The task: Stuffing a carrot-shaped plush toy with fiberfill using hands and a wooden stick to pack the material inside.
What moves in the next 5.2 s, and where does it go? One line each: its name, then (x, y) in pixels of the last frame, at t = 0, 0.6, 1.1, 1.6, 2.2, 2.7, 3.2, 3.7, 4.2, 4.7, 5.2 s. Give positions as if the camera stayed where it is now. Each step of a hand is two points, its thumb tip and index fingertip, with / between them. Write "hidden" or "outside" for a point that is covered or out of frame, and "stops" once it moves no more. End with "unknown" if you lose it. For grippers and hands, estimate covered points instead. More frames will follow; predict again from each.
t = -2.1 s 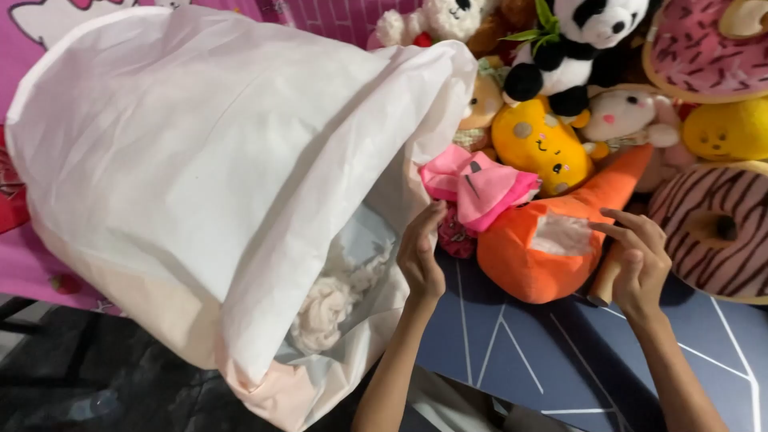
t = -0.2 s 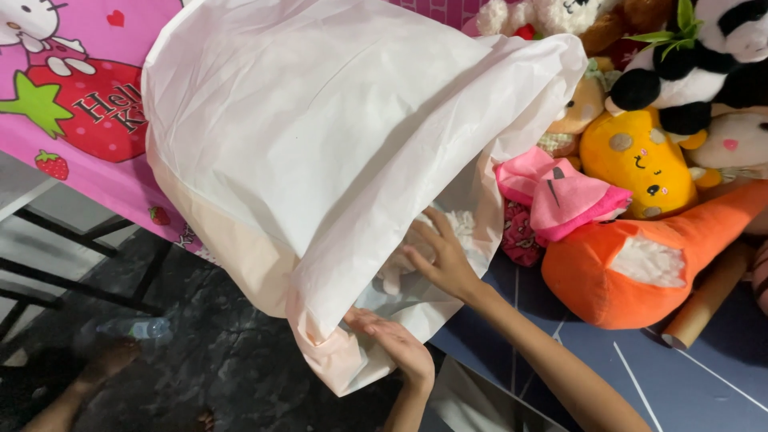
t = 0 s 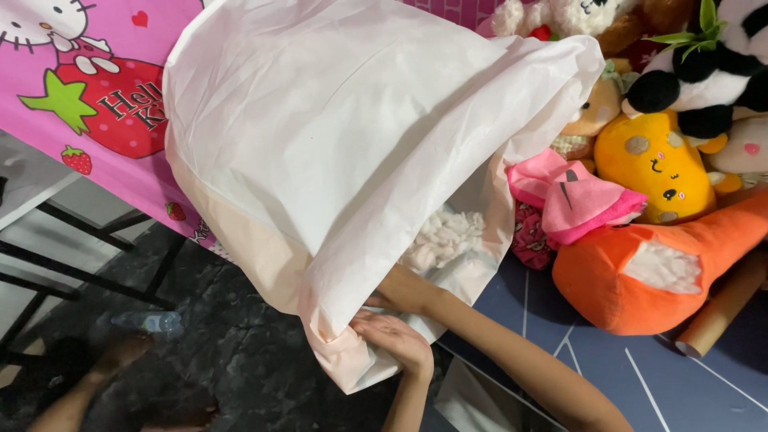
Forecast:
orange carrot-shaped plush toy: (646, 271) (646, 271) (646, 271) (646, 271) (653, 283) (643, 285) (643, 289) (647, 287) (642, 292) (639, 285) (637, 287)
white fiberfill clump: hidden (415, 246) (468, 217) (725, 226) (714, 253) (689, 257) (678, 258) (704, 253) (666, 256) (662, 271) (644, 262)
left hand: (354, 326)/(332, 301) (376, 292)/(357, 284) (453, 231)/(419, 212) (669, 232)/(672, 209) (653, 240)/(699, 223) (634, 246)/(648, 239) (636, 259)/(654, 245) (645, 247)/(649, 229) (613, 244)/(647, 225) (634, 231)/(633, 226) (655, 247)/(652, 214)
right hand: (358, 285)/(347, 270) (427, 254)/(411, 244) (499, 239)/(484, 218) (734, 253)/(763, 225) (750, 282)/(726, 240) (736, 266)/(704, 227) (669, 276)/(692, 217) (727, 261)/(733, 199) (687, 278)/(668, 232) (678, 275)/(654, 260) (666, 274)/(644, 228)

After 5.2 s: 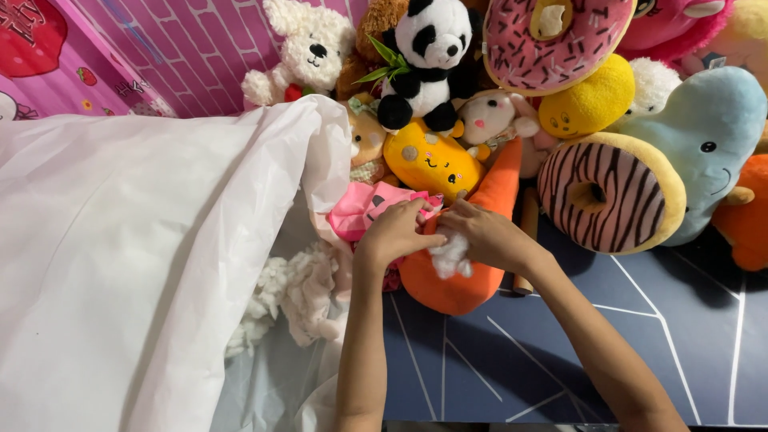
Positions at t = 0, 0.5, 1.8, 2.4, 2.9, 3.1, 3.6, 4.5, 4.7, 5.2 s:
white fiberfill clump: (450, 253) (464, 239) (464, 247) (465, 250) (465, 246) (467, 249) (470, 248) (470, 234) (459, 236) (473, 239)
left hand: (445, 242)/(435, 212) (433, 239)/(439, 210) (462, 236)/(468, 215) (452, 241)/(458, 230) (456, 244)/(461, 225) (456, 248)/(463, 230) (463, 237)/(468, 211) (447, 255)/(454, 211) (453, 267)/(462, 208) (444, 250)/(448, 242)
right hand: (470, 252)/(438, 224) (488, 238)/(479, 210) (484, 246)/(471, 240) (466, 255)/(469, 231) (471, 246)/(478, 240) (463, 253)/(479, 234) (474, 275)/(475, 232) (477, 253)/(476, 218) (464, 246)/(466, 237) (506, 238)/(488, 226)

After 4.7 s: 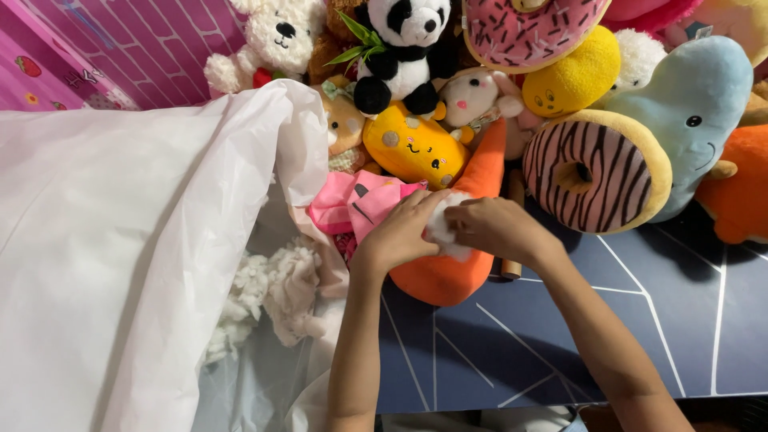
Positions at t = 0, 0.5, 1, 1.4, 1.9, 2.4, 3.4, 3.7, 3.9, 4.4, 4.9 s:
orange carrot-shaped plush toy: (446, 266) (453, 266) (451, 261) (454, 259) (444, 256) (439, 258) (456, 256) (454, 259) (458, 252) (453, 249) (456, 245)
brown cardboard tube stick: (510, 266) (510, 266) (510, 266) (626, 225) (480, 214) (467, 217) (492, 229) (482, 235) (512, 238) (473, 234) (543, 215)
left hand: (441, 257)/(448, 195) (431, 239)/(435, 231) (433, 229)/(419, 239) (429, 230)/(417, 196) (422, 232)/(421, 212) (436, 221)/(429, 190) (470, 273)/(413, 220) (459, 266)/(420, 226) (462, 266)/(426, 230) (458, 267)/(423, 234) (456, 268)/(425, 238)
right hand: (451, 235)/(453, 224) (495, 226)/(476, 214) (526, 262)/(503, 257) (630, 182)/(634, 210) (478, 187)/(495, 212) (462, 200)/(476, 217) (494, 185)/(502, 206) (480, 196)/(489, 216) (519, 185)/(526, 209) (478, 201)/(487, 221) (588, 170)/(589, 196)

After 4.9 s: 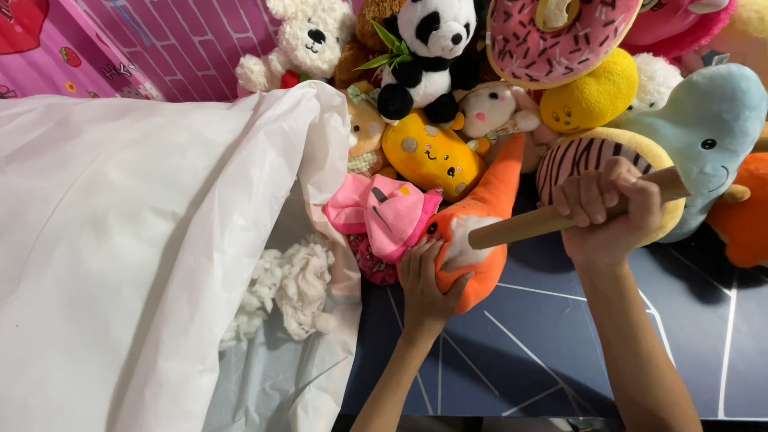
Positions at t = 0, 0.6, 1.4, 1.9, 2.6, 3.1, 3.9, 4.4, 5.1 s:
brown cardboard tube stick: (581, 209) (553, 209) (549, 210) (510, 236) (508, 236) (549, 201) (537, 194) (514, 203) (497, 232)
left hand: (472, 272)/(442, 241) (463, 264)/(450, 250) (455, 260)/(449, 262) (457, 260)/(445, 272) (457, 261)/(448, 268) (457, 262)/(447, 269) (456, 265)/(447, 274) (460, 263)/(450, 274) (455, 261)/(444, 274)
right hand: (610, 182)/(609, 208) (566, 180)/(571, 209) (559, 180)/(561, 214) (493, 219)/(501, 247) (481, 224)/(492, 249) (536, 170)/(547, 201) (507, 168)/(525, 198) (493, 192)/(510, 206) (477, 207)/(490, 238)

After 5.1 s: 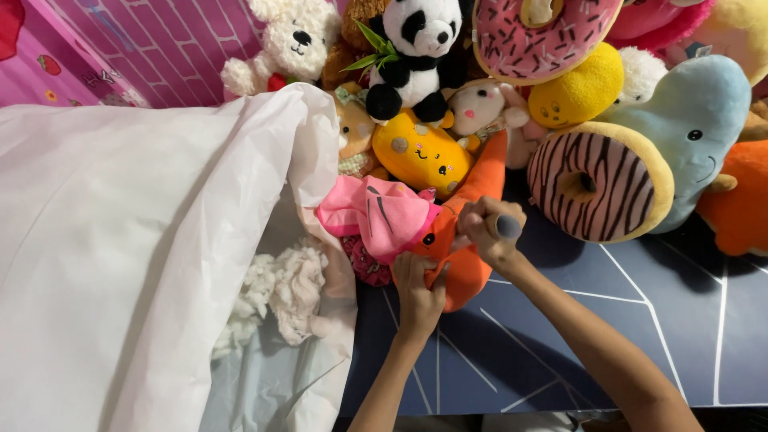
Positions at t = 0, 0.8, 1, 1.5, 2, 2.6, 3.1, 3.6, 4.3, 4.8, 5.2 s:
brown cardboard tube stick: (487, 230) (487, 254) (504, 244) (489, 255) (593, 205) (581, 215) (522, 253) (511, 236) (497, 240) stops
left hand: (446, 261)/(436, 274) (447, 261)/(436, 274) (447, 262)/(436, 273) (448, 261)/(437, 273) (453, 263)/(439, 270) (459, 277)/(425, 241) (419, 288)/(411, 242) (403, 292)/(397, 240) (334, 334)/(313, 284) (261, 389)/(235, 360) (252, 399)/(228, 377)
right hand: (465, 206)/(480, 237) (462, 255)/(471, 267) (495, 235)/(493, 249) (466, 254)/(471, 266) (624, 167)/(620, 196) (609, 187)/(595, 213) (504, 266)/(514, 244) (526, 265)/(499, 229) (532, 239)/(516, 229) (391, 312)/(368, 305) (237, 335)/(217, 299)

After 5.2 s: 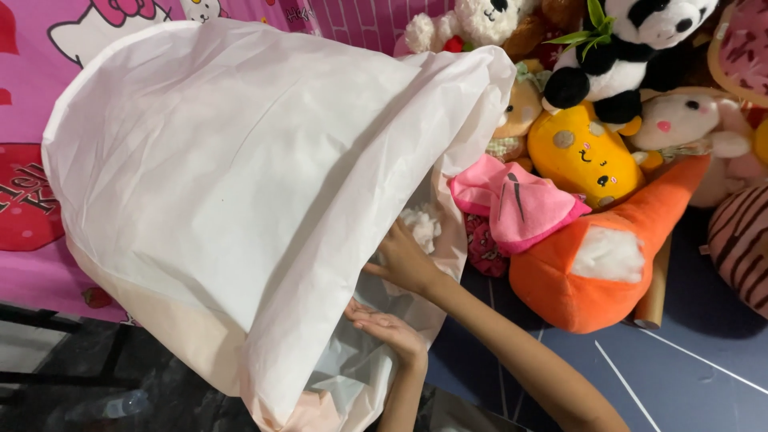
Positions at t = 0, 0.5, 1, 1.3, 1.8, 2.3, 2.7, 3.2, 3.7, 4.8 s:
orange carrot-shaped plush toy: (593, 262) (593, 262) (593, 262) (593, 262) (593, 262) (597, 292) (596, 290) (596, 292) (595, 297) (589, 289)
white fiberfill clump: hidden (413, 219) (427, 192) (455, 199) (663, 230) (627, 249) (621, 252) (593, 263) (601, 267) (585, 252)
left hand: (355, 324)/(338, 297) (352, 320)/(332, 295) (353, 321)/(336, 293) (372, 317)/(355, 286) (540, 258)/(542, 236) (597, 250)/(618, 224) (590, 259)/(589, 217) (587, 253)/(581, 236) (622, 257)/(584, 236) (573, 235)/(576, 238)
right hand: (358, 265)/(353, 228) (381, 235)/(374, 225) (411, 194)/(411, 190) (463, 207)/(469, 202) (673, 239)/(672, 238) (616, 261)/(633, 207) (621, 270)/(618, 213) (589, 254)/(597, 233) (594, 244)/(600, 215) (599, 254)/(593, 237)

